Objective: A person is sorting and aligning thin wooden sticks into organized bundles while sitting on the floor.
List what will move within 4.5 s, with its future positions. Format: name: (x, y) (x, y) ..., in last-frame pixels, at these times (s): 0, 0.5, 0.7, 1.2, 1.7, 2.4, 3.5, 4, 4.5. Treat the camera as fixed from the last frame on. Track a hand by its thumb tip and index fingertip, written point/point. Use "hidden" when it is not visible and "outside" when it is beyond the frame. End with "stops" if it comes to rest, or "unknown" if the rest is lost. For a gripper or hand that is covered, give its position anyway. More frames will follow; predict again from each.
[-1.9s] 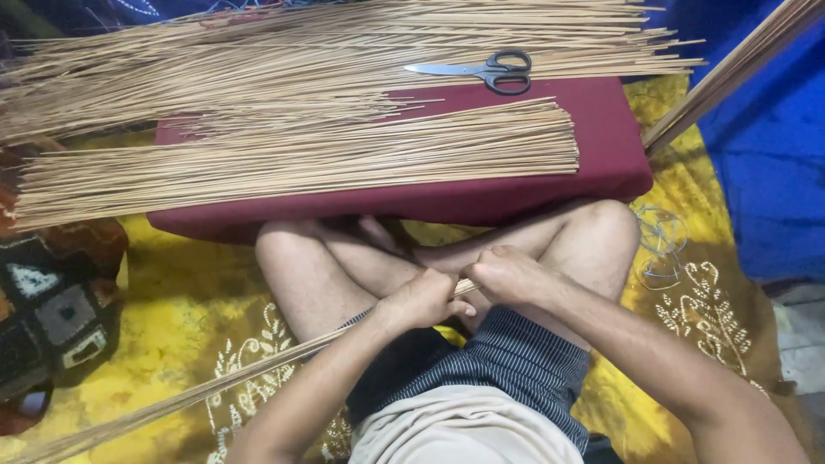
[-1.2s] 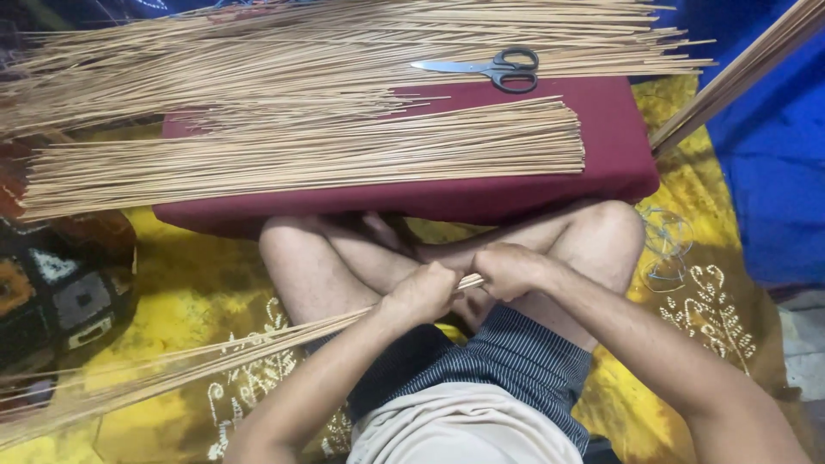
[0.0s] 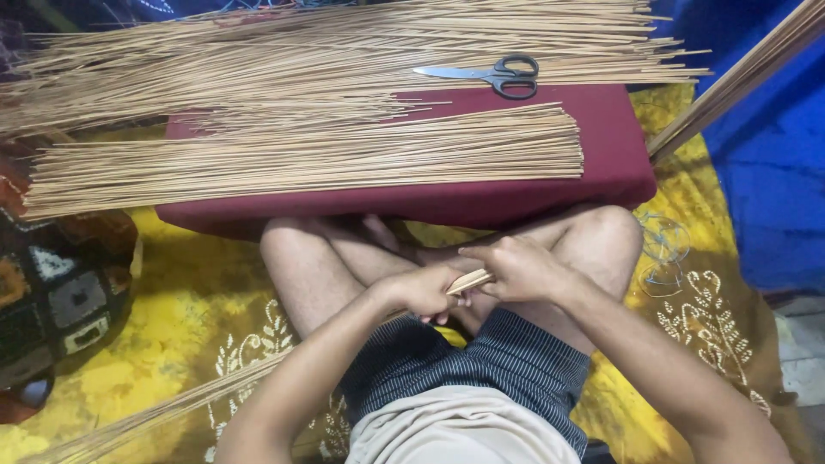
bundle of thin wooden sticks: (258, 370) (266, 351) (266, 348) (262, 349) (253, 379) (265, 363) stops
left hand: (461, 301)/(463, 305) (442, 306)/(443, 304) (453, 304)/(452, 298) (437, 305)/(444, 292) (472, 296)/(474, 303) (430, 284)/(429, 285) stops
right hand: (484, 290)/(464, 255) (533, 191)/(478, 218) (504, 209)/(454, 237) (481, 291)/(480, 282) (478, 284)/(460, 249) (486, 198)/(487, 185) (492, 179)/(494, 175) (496, 176)/(498, 175) (504, 174)/(502, 170)

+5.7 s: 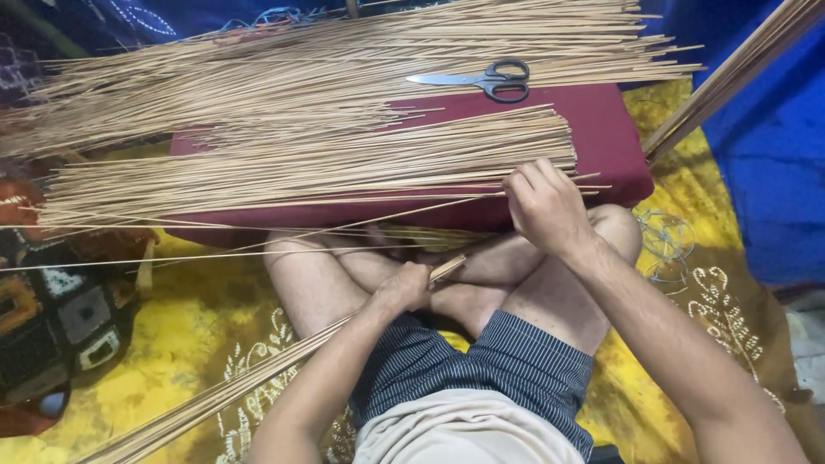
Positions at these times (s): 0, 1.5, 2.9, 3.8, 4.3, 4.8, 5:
bundle of thin wooden sticks: (264, 371) (254, 369) (253, 383) (273, 357) (271, 361) (268, 350) (262, 336)
single thin wooden stick: (322, 215) (308, 223) stops
single thin wooden stick: (258, 254) (239, 254) stops
single thin wooden stick: (322, 196) (314, 192) (254, 391) (270, 369) hidden hidden hidden
left hand: (429, 294)/(428, 288) (428, 299)/(423, 299) (439, 289)/(434, 290) (467, 279)/(446, 276) (464, 274)/(437, 287) (475, 324)/(452, 317) (468, 326)/(444, 319)
right hand: (509, 187)/(510, 185) (502, 201)/(490, 191) (492, 279)/(490, 274) (488, 249)/(501, 223) (498, 244)/(501, 228) (552, 201)/(489, 212) (497, 221)/(458, 238)

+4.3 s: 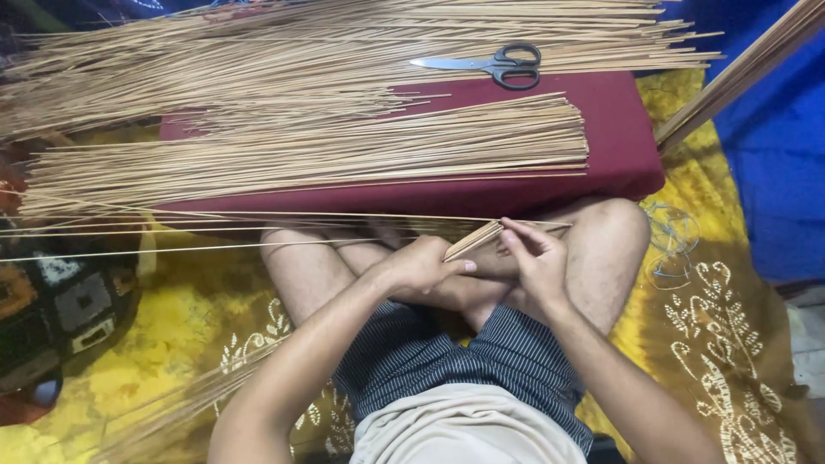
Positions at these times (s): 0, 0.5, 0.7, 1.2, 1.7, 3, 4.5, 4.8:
bundle of thin wooden sticks: (271, 353) (268, 342) (261, 328) (261, 343) (257, 332) (256, 365) (271, 360) (268, 362)
left hand: (467, 267)/(439, 279) (478, 317)/(454, 310) (470, 320)/(446, 312) (468, 308)/(449, 297) (446, 305)/(437, 312) (451, 310)/(447, 316) (429, 304)/(436, 300) (427, 303)/(430, 302)
right hand: (503, 236)/(506, 219) (559, 192)/(493, 203) (502, 213)/(461, 229) (483, 286)/(493, 285) (480, 298)/(487, 288) (472, 283)/(473, 278) (475, 229)/(477, 223) (484, 223)/(484, 211)

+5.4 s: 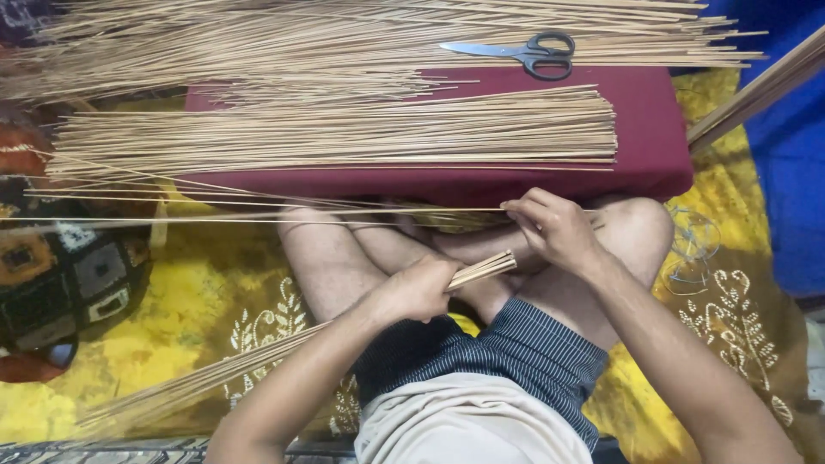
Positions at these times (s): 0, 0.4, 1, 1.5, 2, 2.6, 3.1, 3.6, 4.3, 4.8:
bundle of thin wooden sticks: (284, 347) (280, 339) (277, 334) (297, 303) (299, 298) (289, 307) (289, 313) (280, 310) (283, 329) (265, 358)
single thin wooden stick: (322, 211) (302, 319) (310, 300) hidden hidden hidden hidden hidden hidden hidden
left hand: (446, 297)/(449, 296) (451, 263)/(443, 257) (446, 263)/(437, 258) (483, 257)/(464, 243) (470, 254)/(458, 244) (476, 272)/(451, 268) (481, 303)/(457, 304) (471, 307)/(456, 295) (448, 281)/(451, 286) (471, 303)/(469, 305)
right hand: (515, 215)/(506, 211) (496, 259)/(502, 261) (556, 237)/(550, 228) (520, 233)/(536, 204) (514, 232)/(536, 200) (580, 207)/(540, 203) (542, 203)/(480, 219) (488, 293)/(499, 291) (499, 284)/(506, 279) (500, 267)/(503, 265)

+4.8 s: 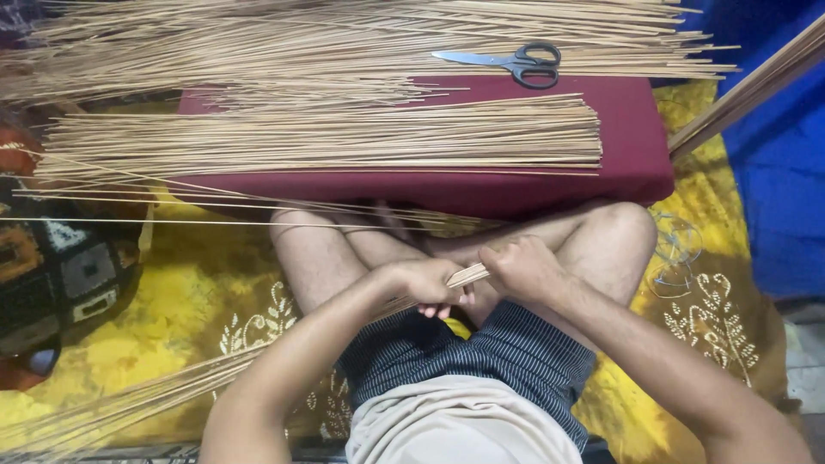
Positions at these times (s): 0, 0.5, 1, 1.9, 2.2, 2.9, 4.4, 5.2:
bundle of thin wooden sticks: (258, 357) (275, 327) (271, 310) (275, 344) (272, 335) (228, 332) (244, 346) (265, 336)
single thin wooden stick: (245, 223) (245, 223) (245, 223) (245, 223) (245, 223) (238, 221) (230, 315) (271, 351)
left hand: (465, 301)/(463, 303) (458, 290)/(448, 291) (457, 292)/(448, 290) (455, 294)/(453, 296) (446, 298)/(456, 293) (405, 285)/(405, 279) (424, 283)/(419, 281) (452, 255)/(440, 258)
right hand: (493, 266)/(496, 264) (483, 263)/(493, 256) (488, 291)/(494, 280) (533, 197)/(480, 212) (507, 199)/(458, 224) (456, 230)/(458, 229) (479, 264)/(473, 258) (498, 230)/(509, 198)

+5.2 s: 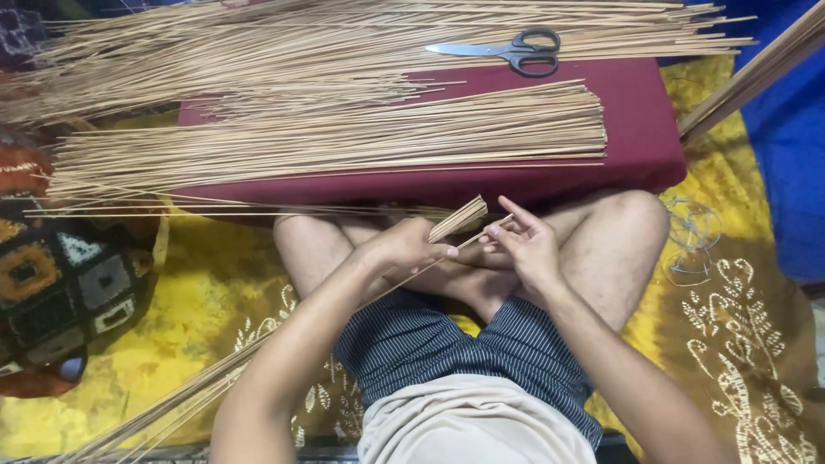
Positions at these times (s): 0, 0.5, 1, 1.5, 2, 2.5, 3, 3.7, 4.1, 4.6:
bundle of thin wooden sticks: (264, 344) (271, 343) (271, 342) (265, 347) (266, 325) (266, 306) (264, 311) (264, 320) (266, 339) (265, 336)
left hand: (447, 257)/(436, 260) (466, 264)/(439, 262) (458, 261)/(433, 265) (455, 267)/(435, 279) (454, 300)/(437, 299) (448, 297)/(438, 295) (460, 291)/(447, 286) (461, 286)/(458, 284) (466, 295)/(453, 301) (468, 294)/(452, 289)
right hand: (494, 231)/(504, 197) (478, 231)/(493, 199) (477, 228)/(495, 196) (519, 215)/(509, 198) (554, 193)/(503, 201) (506, 209)/(470, 221) (481, 281)/(491, 278) (496, 279)/(503, 280) (488, 255)/(472, 237) (487, 277)/(494, 274)

